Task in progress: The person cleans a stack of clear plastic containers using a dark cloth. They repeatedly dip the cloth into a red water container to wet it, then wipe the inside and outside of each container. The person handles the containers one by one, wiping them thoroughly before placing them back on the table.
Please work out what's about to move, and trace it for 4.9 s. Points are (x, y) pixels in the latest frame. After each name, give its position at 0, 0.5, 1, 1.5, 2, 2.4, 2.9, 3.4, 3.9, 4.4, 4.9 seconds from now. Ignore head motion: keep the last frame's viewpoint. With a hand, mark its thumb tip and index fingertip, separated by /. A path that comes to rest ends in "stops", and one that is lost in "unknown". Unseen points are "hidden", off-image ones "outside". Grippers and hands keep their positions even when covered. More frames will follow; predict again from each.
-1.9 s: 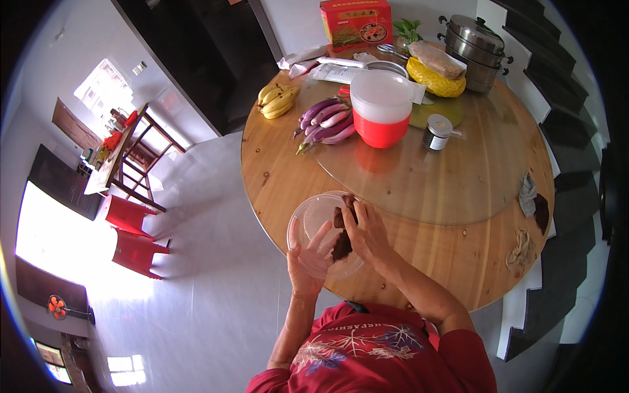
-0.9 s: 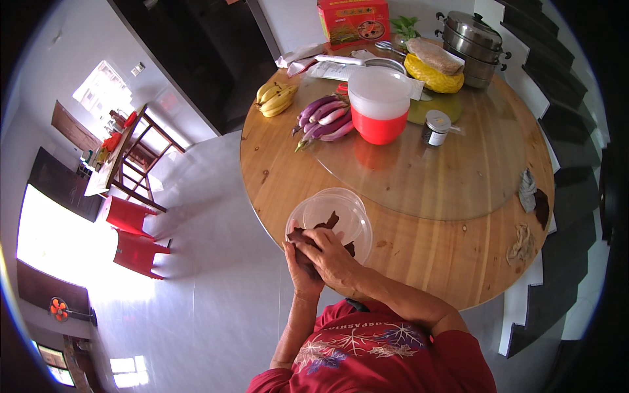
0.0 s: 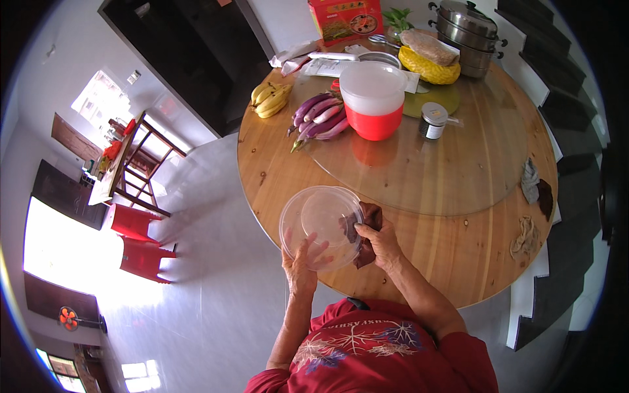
dark brown cloth: (366, 230) (370, 241) (375, 248) (380, 254) (402, 232) (395, 236) (393, 241) (389, 241) (393, 239) (371, 193) (340, 236)
clear round plastic lid: (320, 229) (330, 235) (347, 243) (327, 224) (333, 217) stops
clear round plastic lid: (372, 80) (372, 80) (372, 80) (372, 80) (372, 80) (372, 80) (372, 80) (363, 73) (316, 146) (348, 222) (359, 235)
left hand: (304, 242)/(293, 230) (315, 246)/(309, 238) (329, 244)/(323, 239) (308, 229)/(300, 230) (318, 223)/(300, 219) (318, 228)/(299, 221) (340, 114)/(324, 118) (334, 73)/(323, 78) (294, 166)/(285, 161) (331, 235)/(326, 216) (318, 241)/(326, 223)
right hand: (356, 226)/(358, 212) (364, 230)/(360, 220) (353, 229)/(337, 228) (383, 241)/(370, 241) (396, 236)/(400, 227) (392, 239)/(398, 225) (388, 243)/(395, 230) (385, 247)/(392, 231) (389, 241)/(396, 226) (372, 206)/(377, 183) (341, 260)/(329, 239)

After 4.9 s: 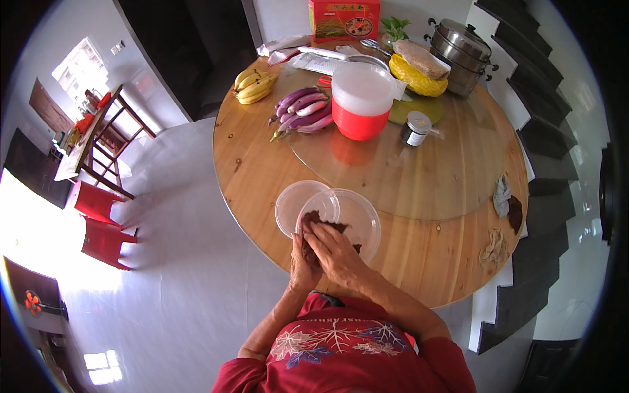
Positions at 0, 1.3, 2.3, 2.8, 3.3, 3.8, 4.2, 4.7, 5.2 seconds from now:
dark brown cloth: (318, 231) (294, 242) (302, 208) (315, 244) (332, 218) (327, 258) (362, 226) (340, 246) (344, 211)
clear round plastic lid: (339, 231) (326, 231) (324, 232) (327, 228) (315, 234) (301, 221) (307, 223) (314, 218) (337, 238)
left hand: (296, 234)/(303, 217) (262, 241)/(285, 214) (285, 242)/(286, 218) (280, 241)/(288, 217) (284, 240)/(279, 220) (287, 235)/(264, 223) (294, 238)/(271, 221) (303, 236)/(291, 216) (327, 253)/(316, 221)
right hand: (318, 256)/(308, 233) (300, 258)/(288, 237) (312, 220)/(307, 191) (313, 265)/(303, 240) (341, 226)/(339, 206) (334, 266)/(327, 248) (359, 225)/(359, 213) (338, 243)/(343, 220) (329, 229)/(337, 198)

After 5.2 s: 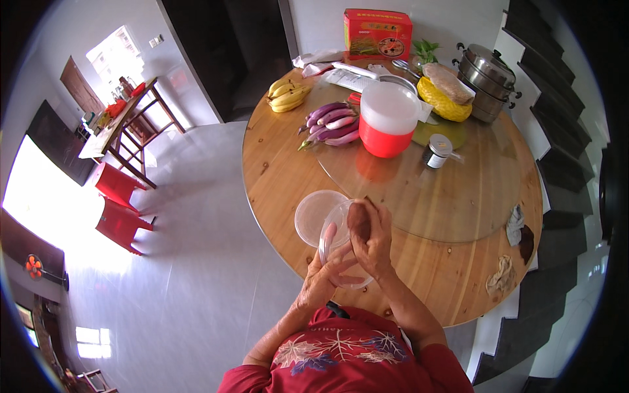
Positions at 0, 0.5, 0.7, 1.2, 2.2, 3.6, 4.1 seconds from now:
dark brown cloth: (359, 220) (333, 239) (360, 215) (336, 228) (318, 252) (366, 240) (368, 251)
clear round plastic lid: (349, 244) (346, 243) (344, 243) (341, 237) (329, 226) (326, 232) (344, 211)
left hand: (338, 258)/(332, 227) (338, 274)/(333, 241) (340, 272)/(331, 232) (330, 270)/(318, 232) (268, 240)/(301, 216) (287, 237)/(299, 218) (299, 233)/(298, 221)
right hand: (343, 235)/(354, 207) (331, 229)/(334, 218) (349, 207)/(350, 203) (324, 229)/(327, 210) (296, 269)/(295, 248) (367, 221)/(362, 221) (352, 251)/(359, 241)

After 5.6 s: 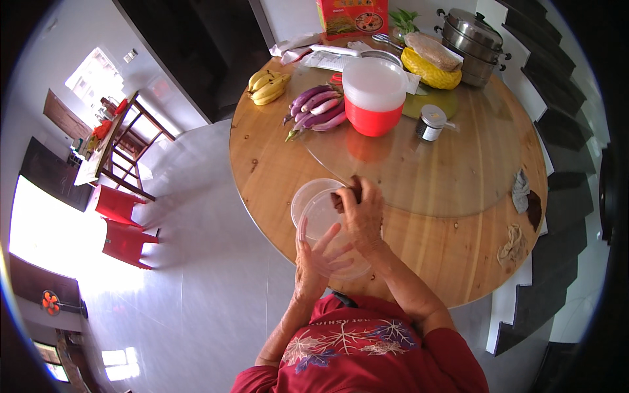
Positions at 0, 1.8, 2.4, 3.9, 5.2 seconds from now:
dark brown cloth: (348, 195) (387, 233) (387, 237) (396, 188) (409, 210)
clear round plastic lid: (337, 234) (322, 207) stops
clear round plastic lid: (374, 78) (374, 78) (374, 78) (379, 80) (416, 110)
red bowl with stacked clear containers: (374, 104) (374, 104) (374, 104) (374, 97) (406, 139)
left hand: (300, 241)/(304, 217) (293, 207)/(293, 206) (292, 222)/(285, 212) (351, 81)/(354, 92) (374, 105)/(365, 105)
right hand: (339, 206)/(340, 194) (388, 243)/(387, 227) (387, 247)/(387, 229) (397, 179)/(403, 160) (412, 207)/(409, 193)

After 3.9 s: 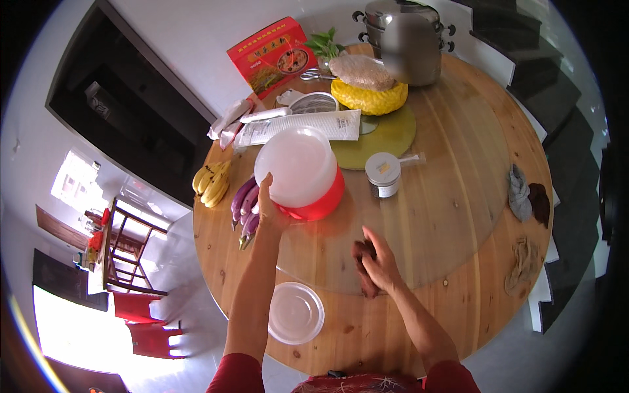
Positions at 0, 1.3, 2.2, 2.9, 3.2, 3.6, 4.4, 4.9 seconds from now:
dark brown cloth: (366, 265) (386, 283) (381, 287) (274, 356) (292, 322) (261, 366) (250, 360) (308, 344)
clear round plastic lid: (296, 164) (341, 203) (263, 319) (293, 356) (292, 369) (284, 367) (278, 361) (264, 367)
red bowl with stacked clear containers: (303, 181) (353, 221) stops
left hand: (269, 173)/(286, 172) (299, 200)/(288, 204) (253, 326)/(252, 309) (267, 364)/(268, 338) (270, 373)/(267, 344) (250, 375)/(261, 347) (259, 367)/(255, 342) (256, 372)/(244, 347)
right hand: (363, 255)/(365, 230) (389, 279)/(382, 264) (381, 283)/(374, 268) (287, 367)/(267, 357) (293, 333)/(281, 314) (276, 382)/(255, 373) (270, 372)/(249, 364) (316, 354)/(306, 345)

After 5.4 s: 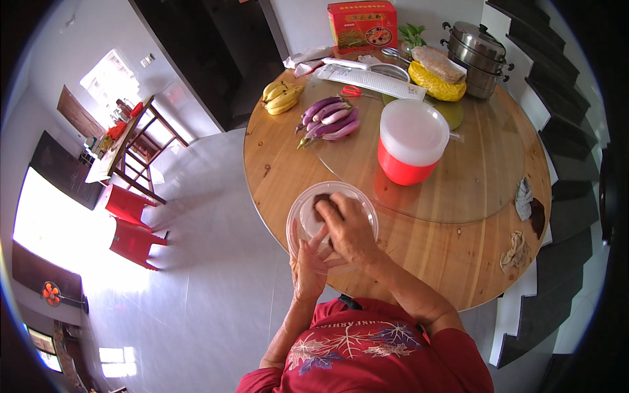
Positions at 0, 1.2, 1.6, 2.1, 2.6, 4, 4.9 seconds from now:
dark brown cloth: (325, 205) (311, 220) (339, 240) (343, 249) (349, 236) (359, 208) (321, 230)
clear round plastic lid: (332, 227) (339, 231) (322, 227) (328, 226) (341, 223) (315, 220) (331, 224)
left hand: (300, 242)/(293, 220) (300, 239)/(300, 220) (294, 241)/(287, 222) (295, 240)/(293, 223) (345, 252)/(339, 229) (308, 245)/(284, 216) (278, 240)/(300, 219)
right hand: (330, 224)/(321, 206) (315, 230)/(305, 213) (340, 252)/(335, 231) (349, 259)/(343, 250) (356, 249)/(351, 235) (357, 217)/(357, 201) (325, 244)/(320, 231)

